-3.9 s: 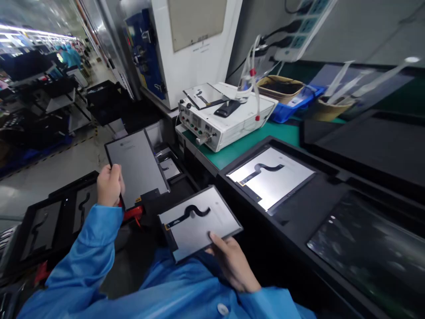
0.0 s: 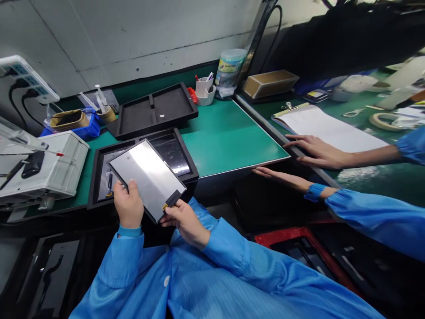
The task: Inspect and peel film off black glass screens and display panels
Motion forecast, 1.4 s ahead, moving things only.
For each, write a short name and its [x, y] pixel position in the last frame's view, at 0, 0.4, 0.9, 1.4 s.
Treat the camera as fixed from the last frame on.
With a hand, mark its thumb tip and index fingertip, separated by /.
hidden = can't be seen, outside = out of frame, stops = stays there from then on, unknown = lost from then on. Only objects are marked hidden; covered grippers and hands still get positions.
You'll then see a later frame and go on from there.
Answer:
silver-backed display panel with short gold connector: [147, 179] [164, 174] [243, 151] [248, 147]
left hand: [131, 179]/[130, 179] [146, 170]/[147, 169] [187, 222]/[186, 217] [158, 229]/[163, 227]
right hand: [165, 208]/[164, 206] [184, 200]/[179, 200] [246, 167]/[247, 172] [193, 206]/[200, 217]

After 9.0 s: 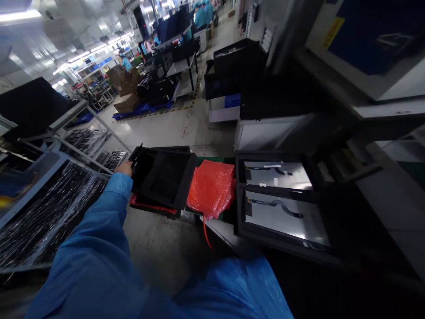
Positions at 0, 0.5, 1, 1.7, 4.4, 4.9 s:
silver-backed display panel with wavy black cable: [135, 157] [136, 161] [139, 167] stops

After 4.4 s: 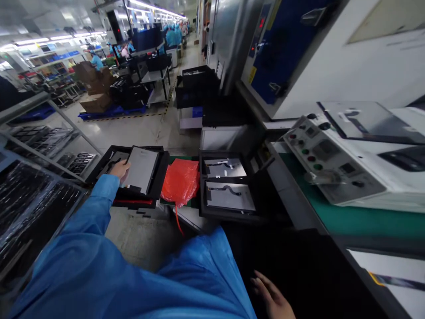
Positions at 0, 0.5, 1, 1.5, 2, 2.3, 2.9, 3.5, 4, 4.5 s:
silver-backed display panel with wavy black cable: [230, 196] [230, 196] [230, 196] [230, 196] [228, 193] [229, 186] [211, 184] [215, 187] [240, 210] [239, 209]
left hand: [138, 161]/[134, 166] [138, 164]/[137, 165] [181, 173]/[182, 173] [222, 193]/[219, 180] [219, 186]/[217, 181] [223, 181]/[220, 174] [224, 202]/[231, 212] [227, 209]/[232, 220] [235, 204]/[224, 202] [235, 204]/[223, 203]

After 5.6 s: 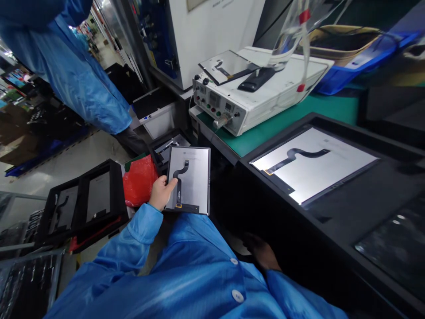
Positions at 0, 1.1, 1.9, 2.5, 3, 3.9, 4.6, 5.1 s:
silver-backed display panel with wavy black cable: [189, 180] [209, 192] [207, 192] [197, 203] [214, 217] [232, 223] [223, 219] [225, 221]
black glass screen: hidden [176, 175] [176, 175] [176, 175] [176, 175] [183, 166] [162, 176] [161, 178]
left hand: [178, 179]/[173, 183] [202, 199]/[195, 188] [201, 216]/[193, 187] [180, 203]/[186, 202] unknown
right hand: [247, 238]/[239, 237] [222, 220]/[216, 212] [221, 219]/[219, 213] [210, 223]/[210, 219] [223, 231]/[224, 227] [243, 239]/[240, 235] [239, 233]/[233, 228] [239, 235]/[232, 229]

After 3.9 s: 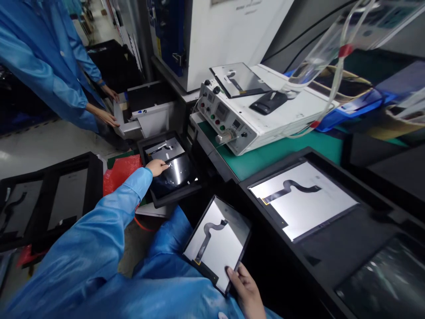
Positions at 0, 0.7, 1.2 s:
silver-backed display panel with wavy black cable: [218, 244] [210, 239] [211, 241]
black glass screen: [174, 175] [156, 197] [155, 202]
left hand: [167, 166]/[165, 170] [130, 190]/[129, 190] [129, 193]/[128, 190]
right hand: [228, 265]/[224, 257] [225, 259]/[217, 249] [225, 260]/[216, 250]

